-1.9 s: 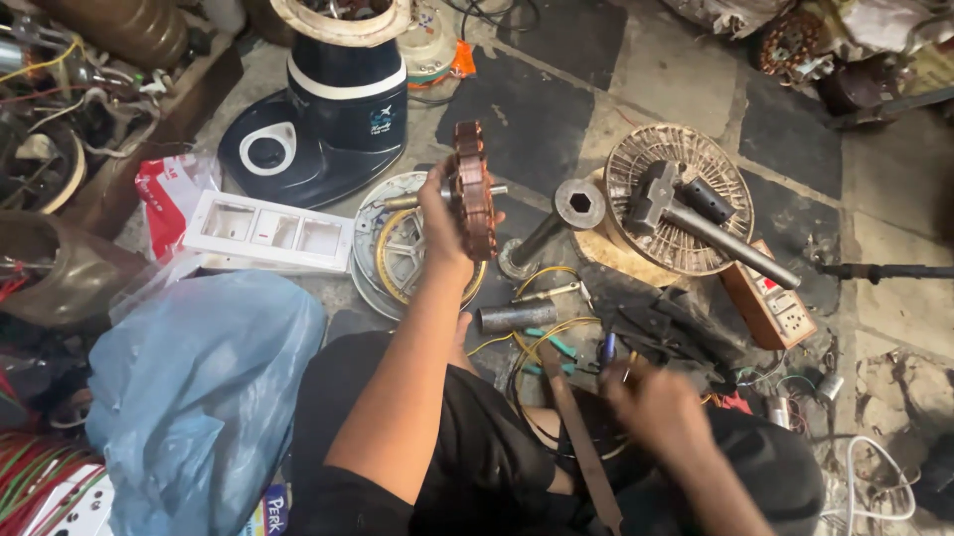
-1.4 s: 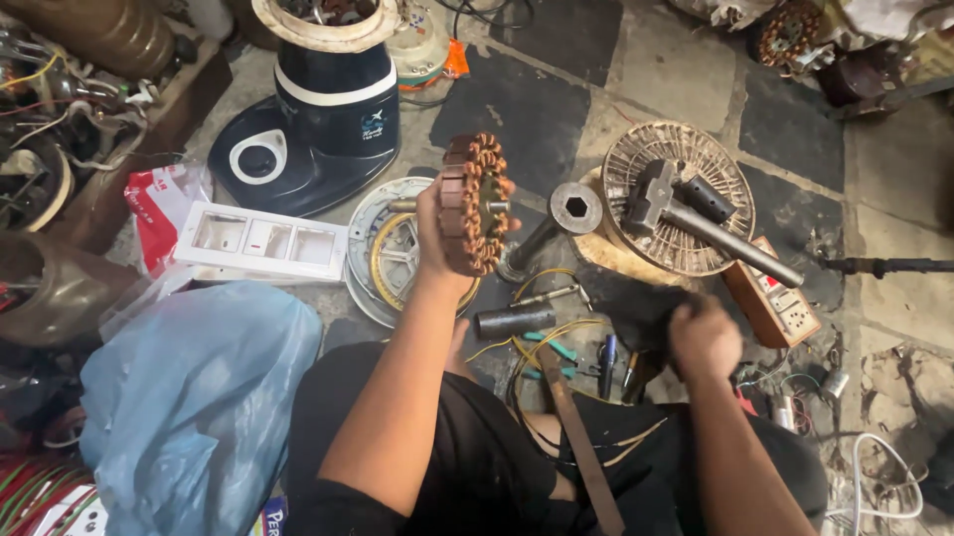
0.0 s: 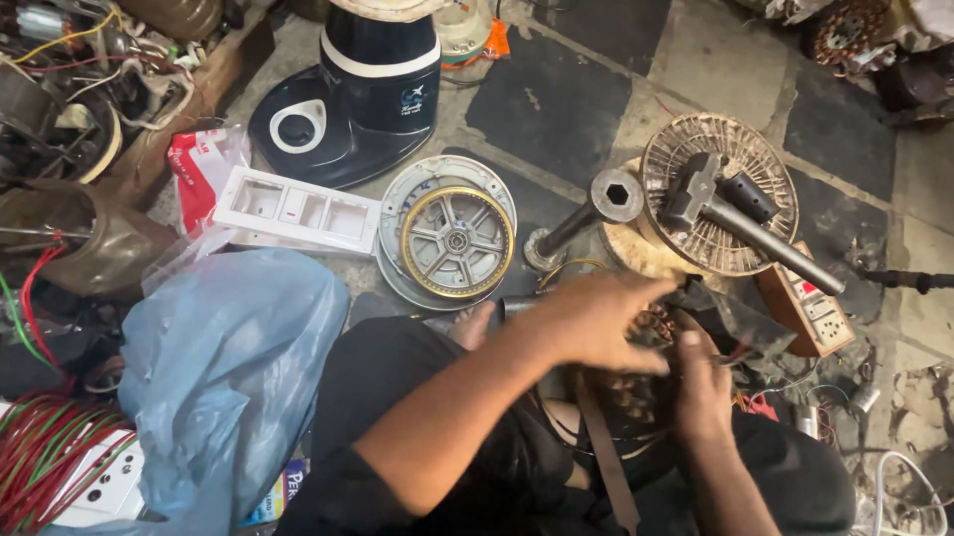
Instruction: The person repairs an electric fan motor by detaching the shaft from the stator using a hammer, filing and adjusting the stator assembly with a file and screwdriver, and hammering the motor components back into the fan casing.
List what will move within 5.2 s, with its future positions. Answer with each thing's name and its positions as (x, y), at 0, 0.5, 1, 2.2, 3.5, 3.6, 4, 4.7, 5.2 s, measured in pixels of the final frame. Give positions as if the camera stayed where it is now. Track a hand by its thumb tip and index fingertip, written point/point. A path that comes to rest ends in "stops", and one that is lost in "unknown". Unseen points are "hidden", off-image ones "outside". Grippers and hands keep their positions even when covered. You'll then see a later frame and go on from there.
copper-wound stator with shaft: (638, 365) (716, 359) (715, 359) (698, 355) (681, 396) (680, 394) (743, 405) (717, 405) (776, 285)
gold-rimmed spoked fan casing: (456, 241) (493, 250) (496, 245) (688, 199) (696, 211) stops
left hand: (657, 368)/(672, 281) (463, 202)/(451, 181) (459, 198)/(458, 184) (621, 152)/(597, 134) (618, 347)/(659, 355) (619, 345)/(660, 354) (576, 330)/(541, 330) (708, 387)/(708, 379) (805, 239)/(796, 240)
right hand: (691, 334)/(679, 314) (785, 364)/(752, 340) (789, 364)/(743, 334) (763, 353)/(724, 329) (781, 462)/(703, 359) (760, 450)/(695, 362) (850, 413)/(752, 355) (801, 409)/(712, 355) (831, 388)/(746, 307)

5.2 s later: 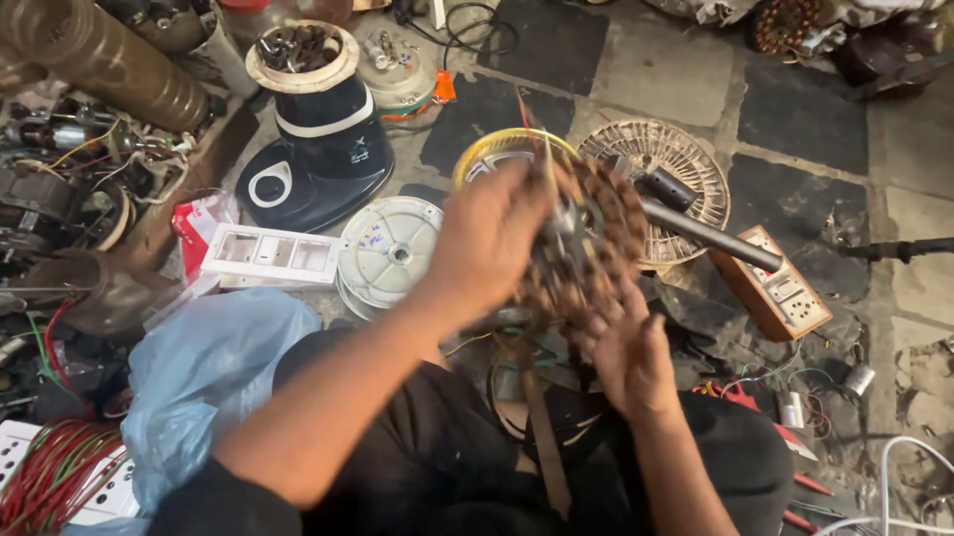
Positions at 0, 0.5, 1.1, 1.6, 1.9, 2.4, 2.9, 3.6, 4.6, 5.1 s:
copper-wound stator with shaft: (581, 241) (390, 127) (261, 189) (194, 215) (212, 207) (221, 198) (232, 186) (280, 161) (293, 154) (361, 201)
white round fan cover plate: (396, 252) (396, 252) (382, 262) (374, 252) (388, 189) (408, 200) (433, 193) stops
small metal spring: hidden hidden hidden hidden (350, 268) (350, 268) (368, 275) (311, 173) (350, 175) (545, 224)
left hand: (543, 194)/(554, 198) (311, 80)/(355, 85) (248, 161)/(214, 143) (183, 174)/(156, 162) (137, 205)/(151, 166) (168, 206)/(180, 163) (169, 192)/(192, 159) (191, 158)/(225, 141) (210, 147)/(247, 137) (330, 155)/(347, 169)
right hand: (662, 327)/(610, 271) (608, 322)/(594, 314) (445, 297)/(459, 322) (443, 275)/(445, 287) (438, 220)/(436, 232) (433, 236)/(426, 249) (356, 283)/(375, 275) (326, 192)/(335, 168) (370, 189)/(369, 189) (565, 237)/(563, 229)

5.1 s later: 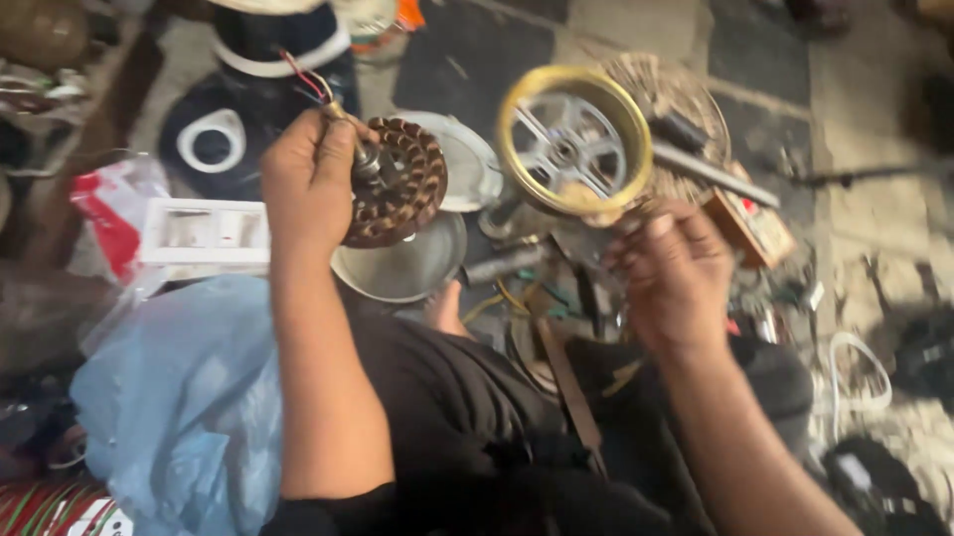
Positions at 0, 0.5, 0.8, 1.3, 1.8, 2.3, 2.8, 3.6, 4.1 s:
copper-wound stator with shaft: (388, 182) (602, 312) (602, 336) (362, 227) (490, 309) (643, 304) (661, 157) (641, 137) (646, 139)
small metal spring: (644, 211) hidden hidden hidden hidden hidden hidden hidden (788, 108)
steel hammer: (698, 170) (698, 170) (698, 170) (698, 170) (688, 152) (686, 159) (736, 99) (755, 86) (894, 164)
left hand: (347, 122)/(364, 140) (627, 261)/(626, 271) (627, 278)/(639, 289) (315, 192)/(336, 196) (481, 261)/(496, 264) (677, 272)/(663, 266) (701, 134)/(691, 131) (692, 114)/(672, 116) (677, 156)/(668, 93)
right hand: (659, 224)/(650, 212) (813, 258)/(801, 254) (732, 221)/(723, 216) (740, 214)/(725, 213) (738, 158)/(749, 160) (742, 170)/(743, 181) (781, 127)/(775, 145) (760, 130)/(768, 140) (778, 122)/(784, 102)

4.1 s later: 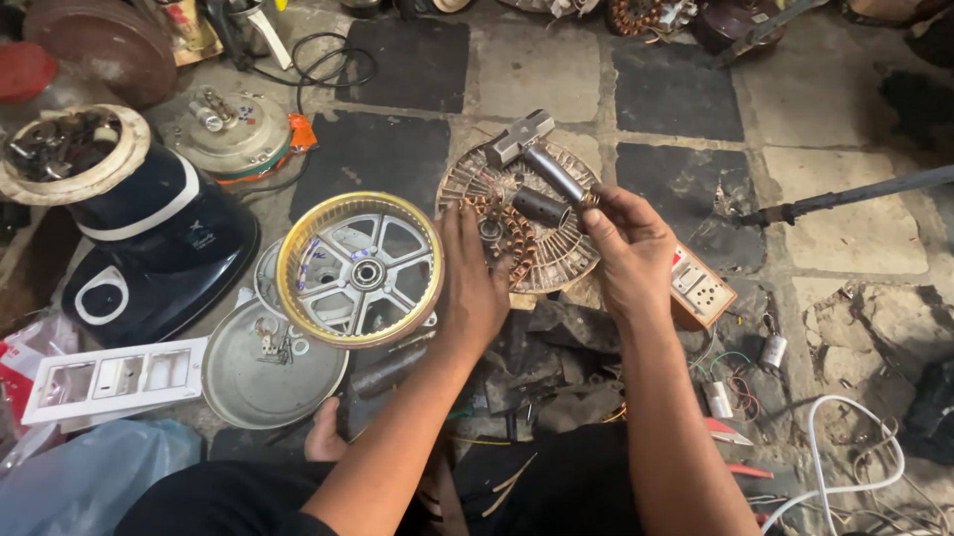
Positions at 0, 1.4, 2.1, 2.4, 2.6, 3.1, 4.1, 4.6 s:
small metal spring: (590, 199) (309, 336) (299, 336) (275, 332) (302, 328) (448, 404) hidden hidden
dark cloth rag: (563, 365) (560, 336) (590, 318) (721, 331) (787, 328) (711, 364) stops
left hand: (506, 260)/(466, 207) (330, 354)/(304, 334) (314, 346)/(295, 323) (295, 340)/(274, 319) (313, 341)/(293, 316) (459, 420)/(460, 389) unknown
right hand: (591, 213)/(597, 190) (523, 416)/(526, 406) (563, 376)/(569, 357) (802, 346)/(840, 340) (880, 361)/(915, 358) (534, 399)/(547, 398) (638, 289)/(638, 281) unknown

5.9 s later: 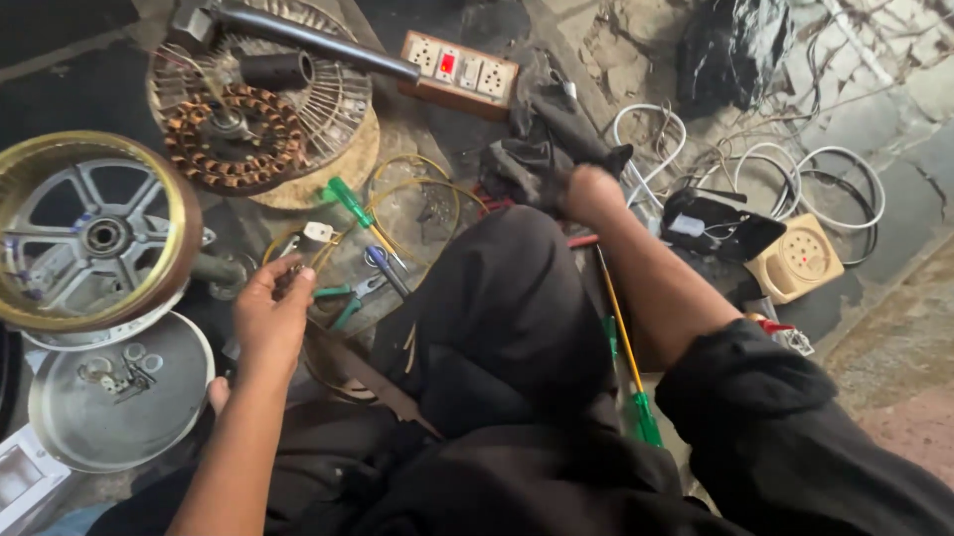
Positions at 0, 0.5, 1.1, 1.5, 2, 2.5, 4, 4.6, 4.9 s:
small metal spring: (292, 272) (274, 247) (306, 177) (295, 151) (281, 154) (289, 157) (268, 204) stops
dark cloth rag: (549, 141) (553, 79) (518, 113) stops
green-handled screwdriver: (611, 342) (611, 342) (628, 163) (341, 77) (310, 68) (304, 81) (266, 99) (283, 101) (280, 97)
left hand: (309, 275)/(302, 262) (284, 250)/(275, 235) (296, 195)/(297, 153) (288, 169)/(287, 134) (280, 167)/(279, 134) (287, 169)/(289, 142) (272, 206)/(274, 186) stops
right hand: (559, 185)/(560, 161) (621, 124)/(643, 92) (617, 174)/(619, 175) (387, 68)/(371, 75) (358, 72)/(341, 74) (353, 82)/(337, 88) (305, 109)/(309, 91) (326, 109)/(325, 93) (324, 104)/(327, 87)

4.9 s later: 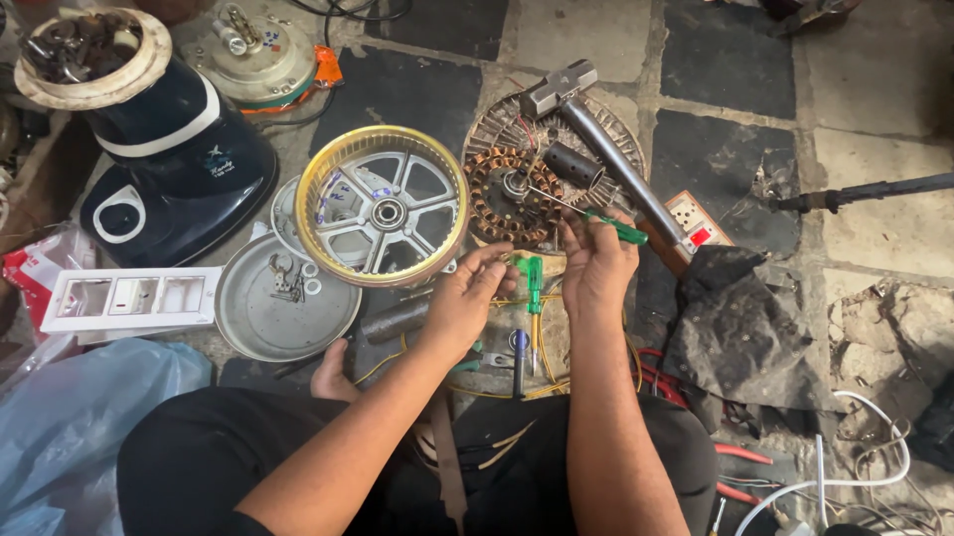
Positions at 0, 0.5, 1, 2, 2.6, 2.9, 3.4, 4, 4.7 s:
small metal spring: (501, 261) (500, 253) (495, 241) (518, 243) (516, 242) (520, 244) (518, 242) (518, 242) (496, 256)
green-handled screwdriver: (592, 217) (589, 215) (594, 214) (605, 243) (598, 245) (597, 250) (595, 247) (596, 241) (582, 230)
left hand: (502, 266)/(513, 249) (502, 265)/(510, 239) (498, 252)/(509, 227) (517, 254)/(527, 229) (514, 255)/(523, 231) (521, 254)/(526, 231) (520, 251)/(520, 230) (516, 252)/(513, 232) (499, 264)/(497, 247)
right hand: (598, 222)/(609, 212) (598, 218)/(609, 207) (599, 215)/(611, 206) (626, 231)/(612, 229) (617, 232)/(606, 232) (592, 234)/(578, 234) (585, 232)/(572, 232) (589, 229)/(569, 232) (577, 221)/(575, 217)

